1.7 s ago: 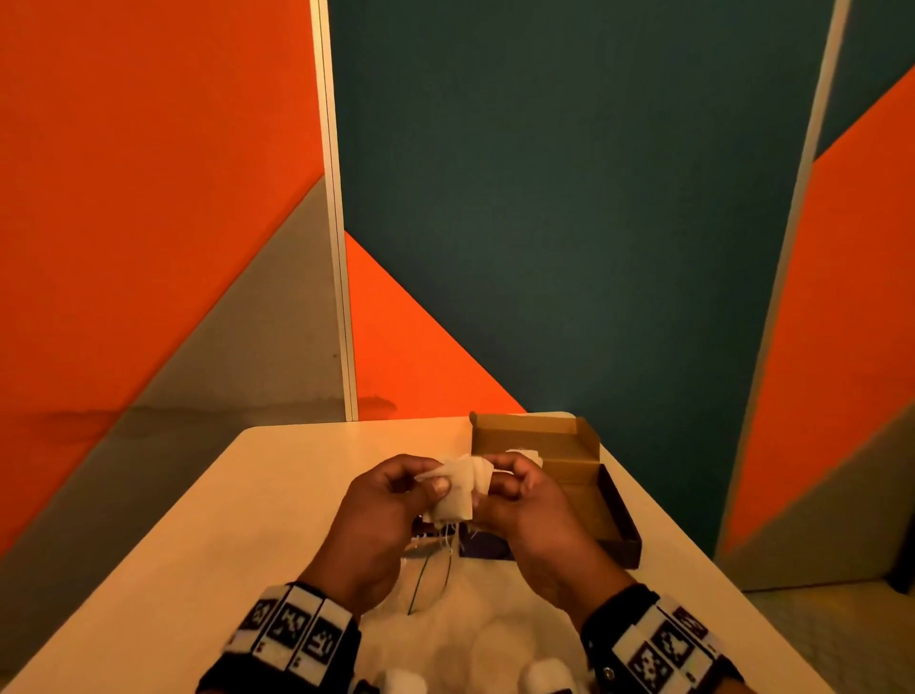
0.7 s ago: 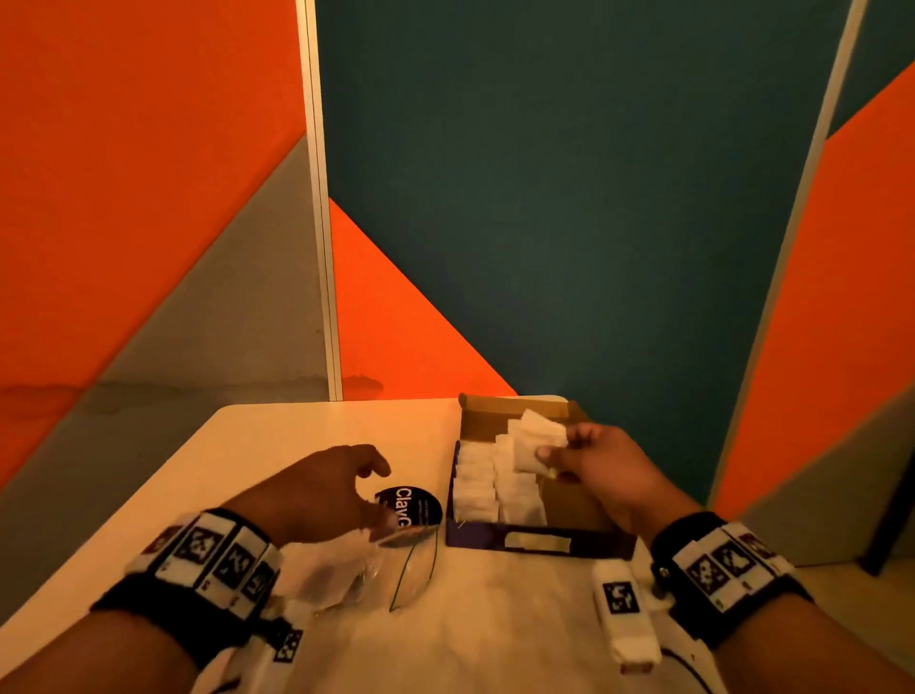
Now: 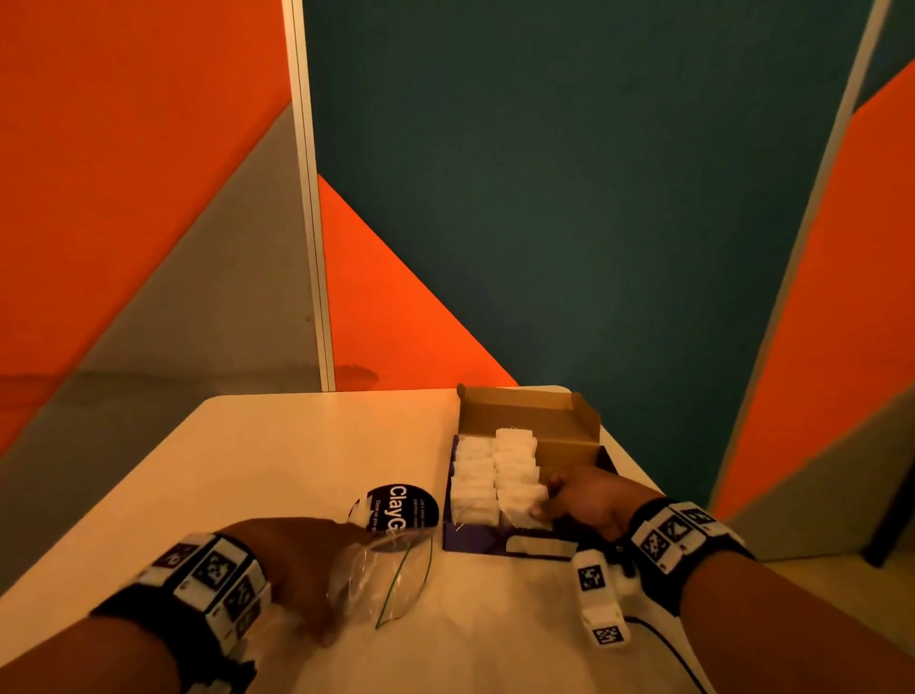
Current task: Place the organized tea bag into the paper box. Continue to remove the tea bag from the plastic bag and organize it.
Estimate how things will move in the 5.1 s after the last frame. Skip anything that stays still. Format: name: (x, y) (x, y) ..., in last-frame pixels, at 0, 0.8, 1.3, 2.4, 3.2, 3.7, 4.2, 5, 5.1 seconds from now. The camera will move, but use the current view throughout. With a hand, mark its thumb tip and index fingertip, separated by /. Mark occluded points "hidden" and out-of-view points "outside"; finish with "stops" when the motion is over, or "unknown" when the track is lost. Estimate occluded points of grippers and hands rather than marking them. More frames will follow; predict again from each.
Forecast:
white tea bag: hidden hidden hidden hidden (375, 534) (429, 518) (431, 499) (429, 499) (427, 506)
clear zip plastic bag: (375, 577) (378, 575) (377, 579) (308, 589) (313, 573) (340, 590) (343, 609) stops
left hand: (330, 633)/(389, 535) (341, 631)/(383, 536) (344, 631)/(379, 536) (311, 637)/(338, 554) (316, 643)/(329, 564) (355, 639)/(355, 554) (392, 497)/(406, 497) (416, 466)/(412, 470) (428, 476)/(421, 478)
right hand: (532, 512)/(524, 498) (525, 515)/(526, 498) (535, 523)/(542, 486) (375, 574)/(370, 576) (398, 528)/(384, 527) (452, 497)/(447, 495) (456, 481)/(449, 478) (450, 494)/(453, 487) (446, 499)/(452, 489)

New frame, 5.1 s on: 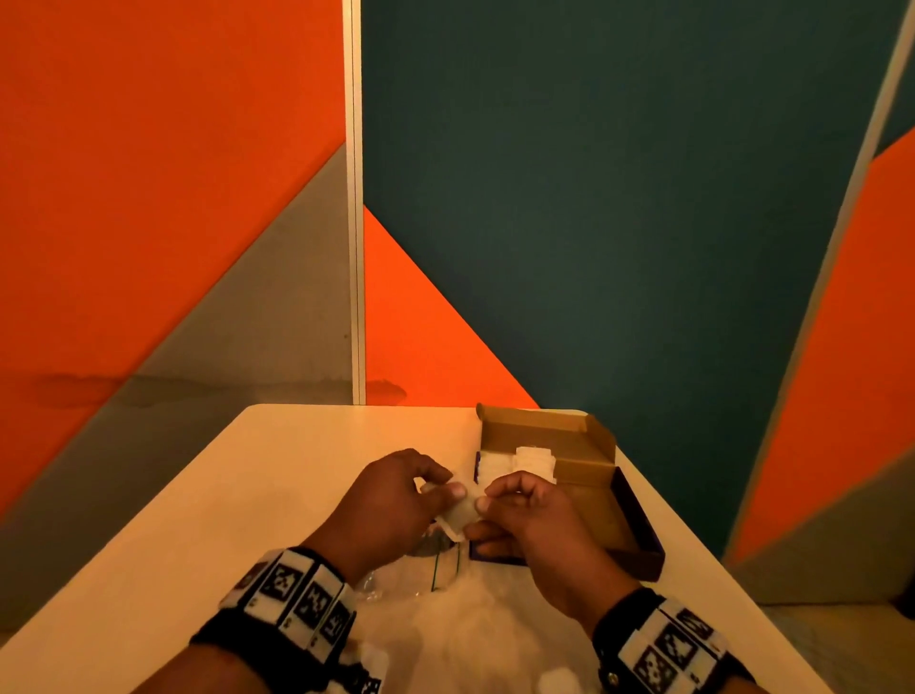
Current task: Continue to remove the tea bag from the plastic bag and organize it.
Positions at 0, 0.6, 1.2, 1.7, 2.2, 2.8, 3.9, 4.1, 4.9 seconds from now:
white tea bag: (460, 511) (466, 499) (448, 518) (466, 517) (461, 509) (458, 525) (448, 549) (409, 546) (444, 577)
left hand: (463, 483)/(456, 484) (449, 490)/(441, 509) (442, 485)/(443, 496) (454, 488)/(455, 498) (437, 499)/(437, 464) (436, 532)/(459, 482) (446, 512)/(452, 511) (414, 512)/(432, 509) (441, 543)/(445, 542)
right hand: (478, 505)/(483, 497) (490, 489)/(485, 492) (480, 487)/(481, 495) (470, 479)/(473, 491) (508, 486)/(479, 492) (460, 509)/(458, 501) (462, 534)/(457, 541) (487, 530)/(477, 538) (469, 555)/(456, 560)

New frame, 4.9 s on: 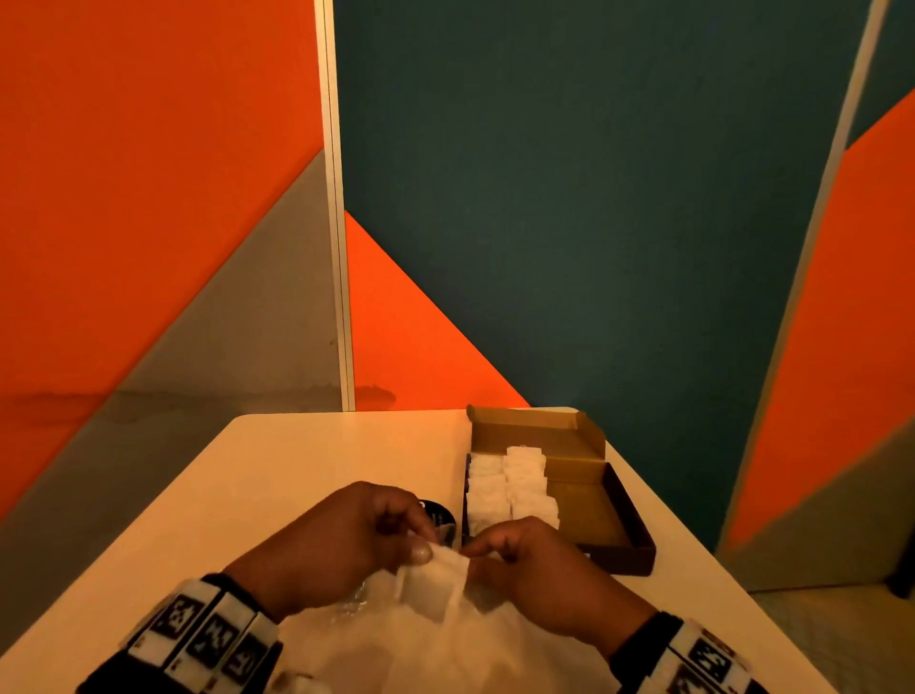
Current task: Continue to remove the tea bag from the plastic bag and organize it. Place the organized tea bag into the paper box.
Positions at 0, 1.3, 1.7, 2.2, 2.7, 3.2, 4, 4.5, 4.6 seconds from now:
white tea bag: (433, 584) (460, 536) (500, 520) (501, 507) (499, 510) (491, 516) (492, 523) stops
clear zip plastic bag: (365, 600) (365, 600) (365, 600) (437, 552) (441, 550) (440, 551) (444, 568) (433, 575) (422, 575)
left hand: (429, 549)/(433, 548) (453, 531)/(448, 501) (461, 535)/(454, 479) (425, 624)/(453, 509) (427, 624)/(454, 518) (430, 628)/(451, 527) (437, 641)/(468, 544) (429, 654)/(462, 550) (402, 661)/(443, 554)
right hand: (459, 560)/(446, 566) (497, 505)/(486, 498) (508, 515)/(501, 499) (507, 502)/(502, 491) (508, 503)/(504, 492) (503, 511)/(498, 506) (472, 535)/(476, 537) (444, 557)/(430, 564) (453, 549)/(435, 558)

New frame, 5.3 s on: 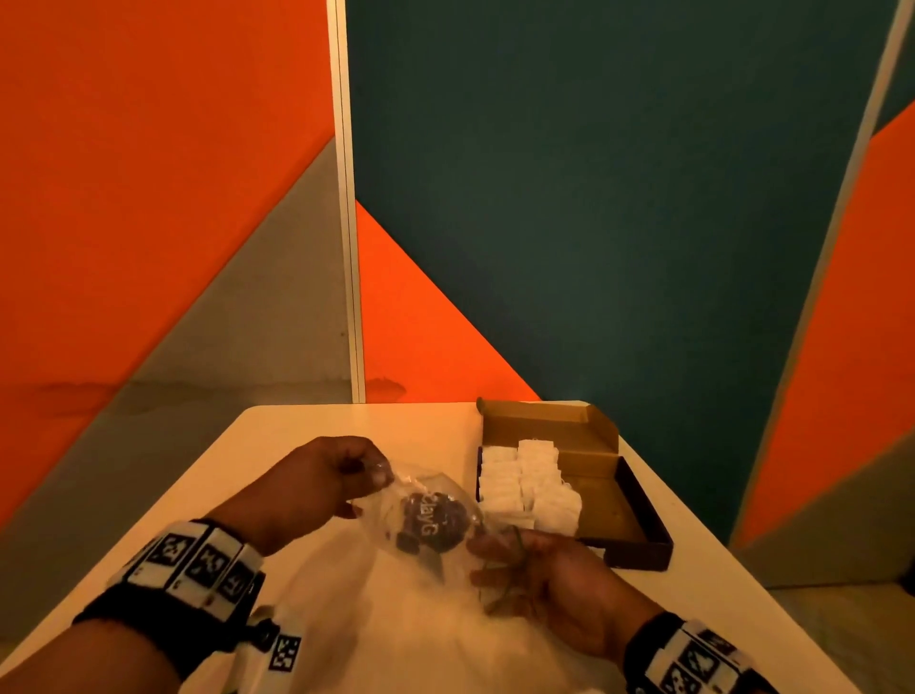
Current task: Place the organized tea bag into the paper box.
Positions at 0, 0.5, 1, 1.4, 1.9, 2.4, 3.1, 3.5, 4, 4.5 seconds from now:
white tea bag: hidden hidden (469, 549) (503, 517) (479, 537) (452, 525) (449, 523) (457, 538) (431, 596) (449, 522)
clear zip plastic bag: (429, 524) (439, 551) (404, 522) (371, 526) stops
left hand: (382, 478)/(387, 485) (387, 492)/(377, 497) (329, 493)/(330, 504) (318, 506)/(289, 489) (485, 526)/(481, 529) (449, 501)/(447, 515) (443, 502)/(450, 512) (462, 514)/(461, 520) (432, 568)/(439, 565) (451, 514)/(444, 501)
right hand: (496, 557)/(470, 536) (469, 605)/(431, 577) (489, 537)/(473, 528) (515, 502)/(512, 497) (495, 523)/(487, 524) (509, 526)/(501, 527) (489, 527)/(476, 529) (460, 532)/(463, 551) (484, 511)/(480, 519) (441, 570)/(437, 578)

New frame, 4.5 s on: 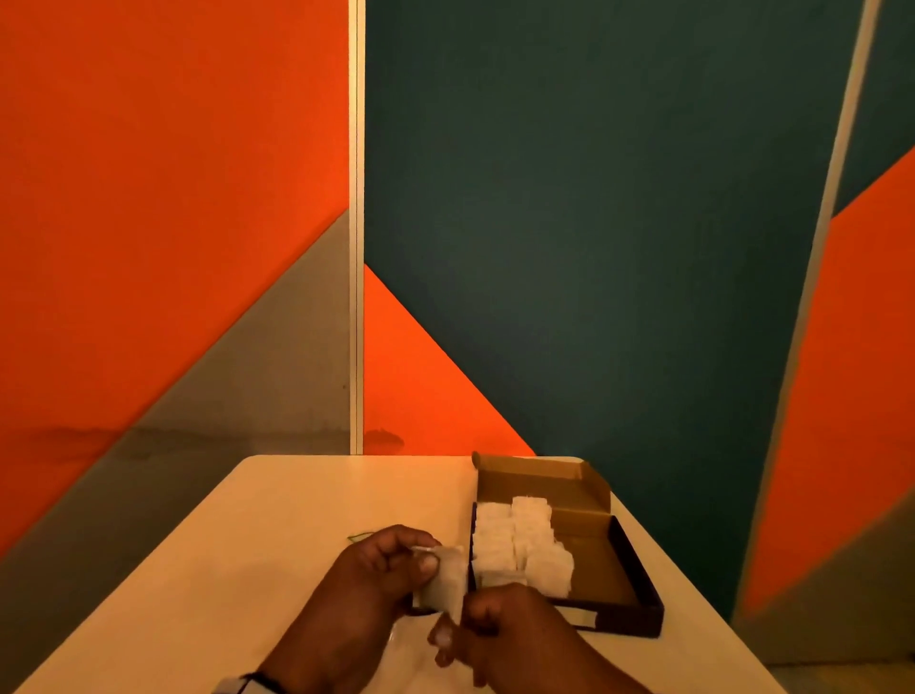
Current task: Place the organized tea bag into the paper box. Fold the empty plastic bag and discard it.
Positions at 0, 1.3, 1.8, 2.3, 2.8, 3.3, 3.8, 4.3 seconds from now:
white tea bag: (443, 580) hidden hidden (545, 575) (548, 579) hidden hidden hidden
clear zip plastic bag: (360, 541) (360, 541) (360, 541) (360, 541) (366, 586) (367, 652) outside outside

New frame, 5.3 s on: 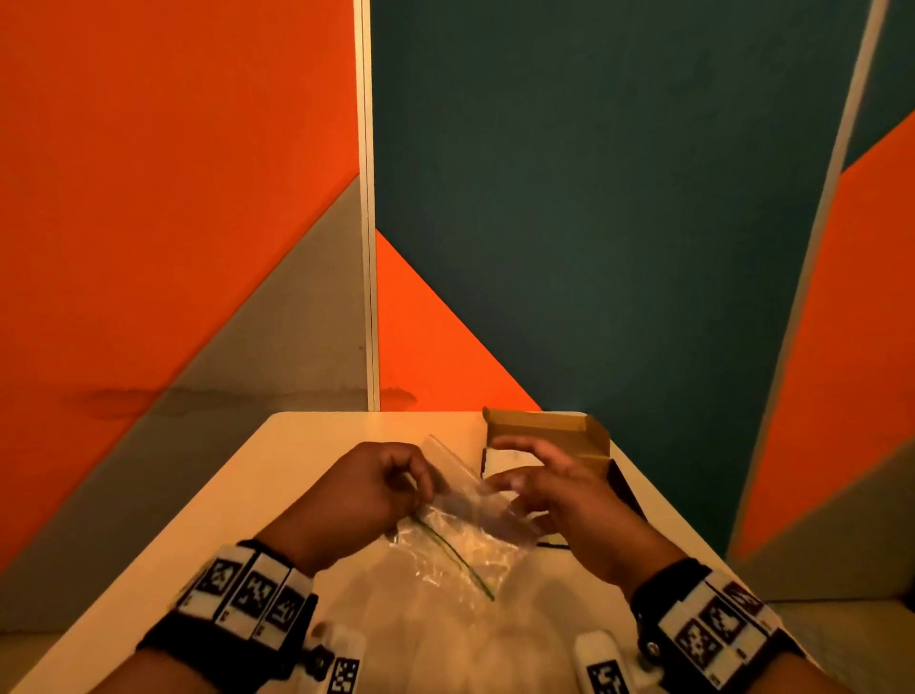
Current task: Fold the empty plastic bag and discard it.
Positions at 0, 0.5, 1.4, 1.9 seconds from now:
clear zip plastic bag: (460, 527) (455, 471) (468, 509) (470, 506)
left hand: (408, 501)/(426, 508) (467, 462)/(442, 448) (435, 477)/(456, 491) (456, 487)/(445, 435)
right hand: (508, 483)/(487, 458) (485, 469)/(477, 465) (526, 497)/(494, 501) (489, 500)/(479, 492)

